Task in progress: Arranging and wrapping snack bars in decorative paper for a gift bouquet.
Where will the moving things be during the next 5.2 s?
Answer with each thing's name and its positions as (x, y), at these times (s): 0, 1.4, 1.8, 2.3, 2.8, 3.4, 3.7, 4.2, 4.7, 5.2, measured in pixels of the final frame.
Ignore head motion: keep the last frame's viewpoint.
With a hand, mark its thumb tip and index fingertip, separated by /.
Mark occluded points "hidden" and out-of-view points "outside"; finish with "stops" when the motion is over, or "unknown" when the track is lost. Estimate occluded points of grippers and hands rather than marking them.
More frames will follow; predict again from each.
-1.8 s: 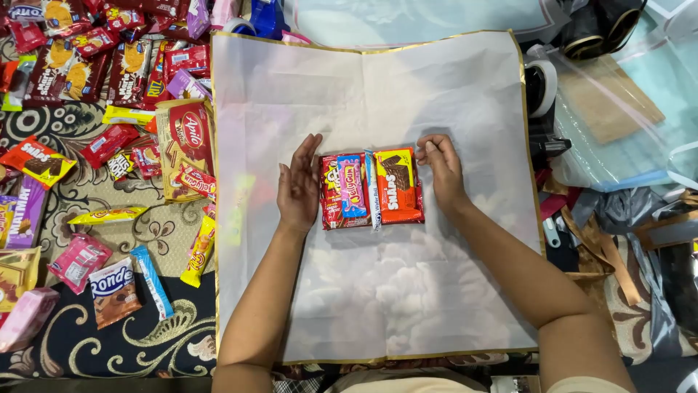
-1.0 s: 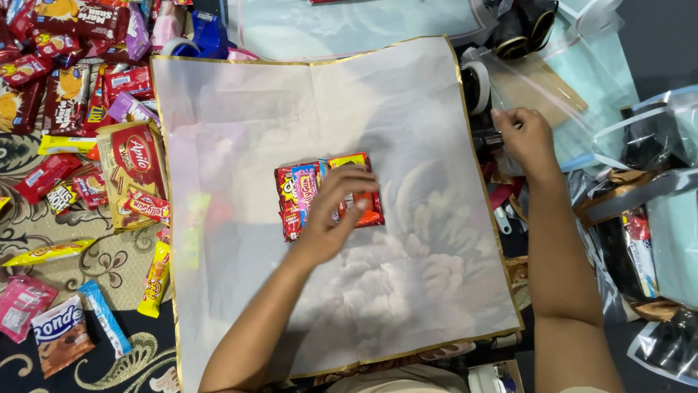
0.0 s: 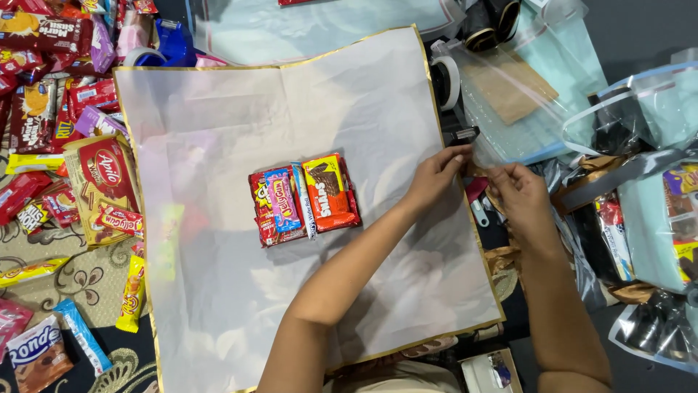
clear tape strip: (481, 165) (479, 186) (428, 175) (303, 184) (284, 190) (285, 194) (290, 200) (292, 205) (290, 190) (299, 190)
left hand: (462, 155)/(472, 145) (471, 147)/(472, 145) (399, 141)/(401, 132) (242, 202)/(252, 181) (216, 220)/(236, 192) (232, 188)/(234, 178) (237, 209)/(239, 198) (238, 200)/(239, 192) (230, 204)/(228, 196) (255, 203)/(253, 195)
right hand: (489, 162)/(488, 177) (489, 221)/(485, 230) (451, 213)/(449, 211) (356, 188)/(361, 177) (328, 186)/(329, 178) (330, 204)/(330, 193) (337, 203)/(338, 194) (337, 207)/(344, 196) (345, 179)/(354, 170) (343, 181)/(348, 172)

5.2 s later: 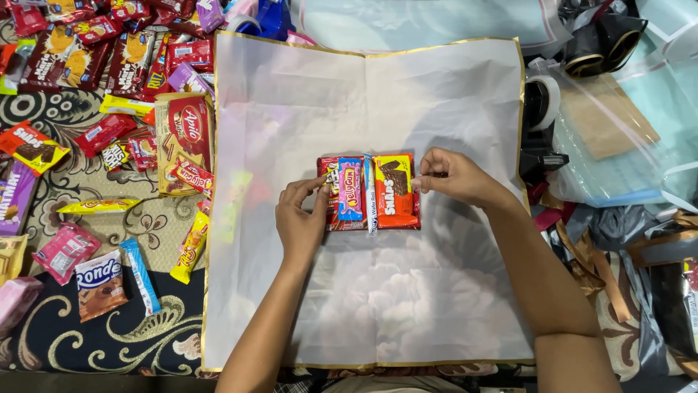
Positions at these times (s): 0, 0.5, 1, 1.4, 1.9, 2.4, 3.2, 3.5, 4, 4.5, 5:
clear tape strip: hidden hidden hidden hidden hidden hidden (561, 126) (559, 128) (554, 130) (566, 146) (557, 191)
left hand: (327, 188)/(325, 181) (330, 187)/(329, 189) (331, 187)/(328, 183) (334, 187)/(327, 181) (331, 185)/(328, 180) (323, 183)/(327, 176) (317, 182)/(319, 180) (316, 181)/(318, 179) (324, 184)/(326, 182) (436, 235)/(438, 232) (543, 185)/(544, 185)
right hand: (413, 185)/(420, 177) (415, 185)/(420, 177) (413, 187)/(415, 180) (413, 189)/(416, 180) (386, 195)/(385, 175) (393, 199)/(393, 191) (570, 143)/(569, 148) (563, 146)/(564, 148) (555, 138)/(553, 147) (577, 152)/(571, 169) (564, 199)/(559, 206)

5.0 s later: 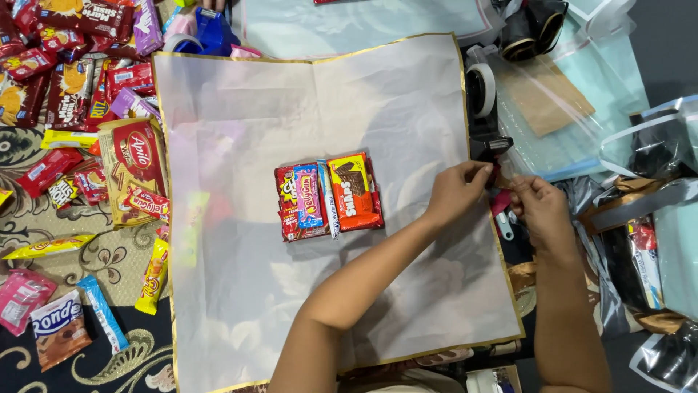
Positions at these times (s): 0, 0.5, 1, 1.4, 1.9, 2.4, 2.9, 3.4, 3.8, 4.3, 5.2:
clear tape strip: (507, 170) (496, 177) (361, 180) (269, 197) (273, 197) (275, 199) (273, 201) (273, 201) (274, 201) (275, 203) hidden
left hand: (489, 167)/(492, 166) (494, 164)/(491, 164) (336, 175)/(340, 169) (230, 222)/(250, 200) (234, 223)/(254, 204) (256, 218)/(259, 203) (274, 227)/(267, 204) (275, 228)/(273, 201) (275, 227)/(273, 201) (276, 221)/(276, 209) (290, 215)/(277, 194)
right hand: (514, 178)/(511, 185) (498, 186)/(495, 195) (381, 192)/(376, 173) (288, 194)/(293, 189) (289, 192)/(296, 191) (293, 193)/(294, 188) (289, 194)/(283, 200) (297, 198)/(281, 202) (294, 199)/(281, 202) (288, 201)/(283, 201) (346, 174)/(341, 164)

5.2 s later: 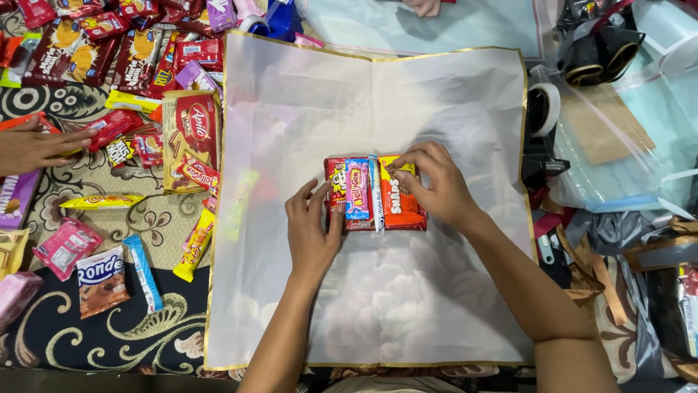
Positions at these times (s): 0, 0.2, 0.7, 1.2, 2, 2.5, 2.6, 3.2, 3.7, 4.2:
left hand: (340, 207)/(329, 184) (368, 221)/(361, 187) (369, 221)/(358, 186) (381, 235)/(376, 205) (379, 232)/(381, 207) (351, 203)/(357, 182) (358, 197)/(362, 169) (366, 202)/(359, 162) (356, 197)/(347, 157) (352, 200)/(348, 157)
right hand: (401, 175)/(397, 164) (395, 199)/(392, 181) (395, 201)/(381, 189) (373, 159)/(371, 156) (374, 174)/(379, 162) (388, 182)/(387, 168) (383, 191)/(380, 175) (396, 208)/(390, 185) (425, 187)/(426, 157) (409, 192)/(412, 158)

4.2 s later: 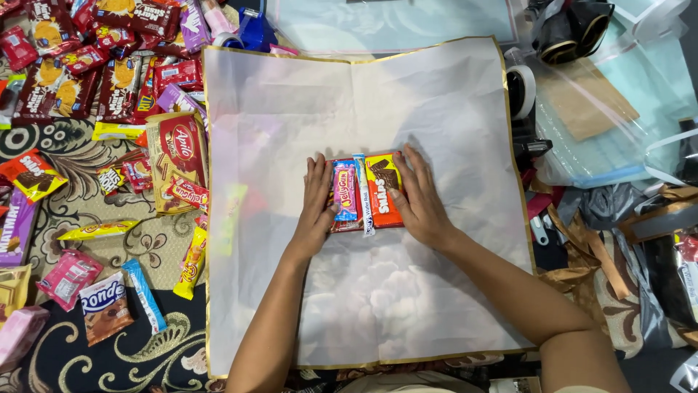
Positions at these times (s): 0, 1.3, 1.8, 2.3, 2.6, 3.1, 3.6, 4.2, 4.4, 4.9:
clear tape strip: hidden (549, 103) (531, 115) (551, 167) (547, 180) (557, 206) (554, 213) (561, 220) (563, 223) (543, 224)
left hand: (339, 204)/(331, 162) (331, 203)/(339, 185) (470, 236)/(480, 230) (526, 185)/(536, 179) (527, 154)/(536, 158) (541, 151)/(520, 182) (544, 160)/(539, 161) (548, 160)/(539, 159) (551, 164)/(538, 159) (526, 174)/(530, 168)
right hand: (395, 190)/(394, 156) (563, 115)/(564, 125) (535, 128)/(534, 139) (555, 157)/(550, 171) (569, 197)/(561, 210) (576, 263)/(570, 275) (569, 267)/(562, 277) (580, 284)/(571, 290) (583, 288)/(575, 299) (561, 281)/(555, 289)

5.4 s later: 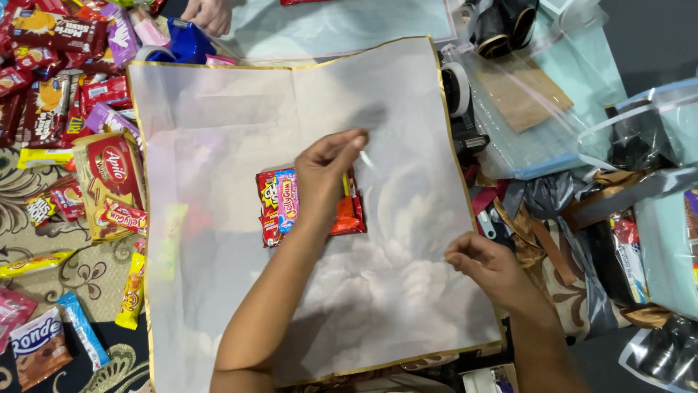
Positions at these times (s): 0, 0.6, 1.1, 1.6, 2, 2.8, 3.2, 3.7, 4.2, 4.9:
clear tape strip: (404, 200) (305, 189) (308, 192) (306, 193) (306, 193) (305, 198) stops
left hand: (365, 140)/(359, 129) (243, 156)/(247, 151) (256, 163)/(257, 161) (252, 163)/(252, 161) (254, 163)/(254, 161) (256, 158)/(255, 155) (259, 158)/(258, 154) (262, 160)/(262, 158) (269, 165)/(266, 161) (271, 168)/(270, 164)
right hand: (446, 256)/(444, 256) (366, 222)/(367, 226) (365, 226)/(365, 225) (355, 222)/(356, 224) (357, 224)/(356, 224) (355, 239)/(364, 228) (353, 242)/(365, 235) (354, 238)/(365, 232) (353, 230)/(360, 232) (346, 235)/(345, 220)

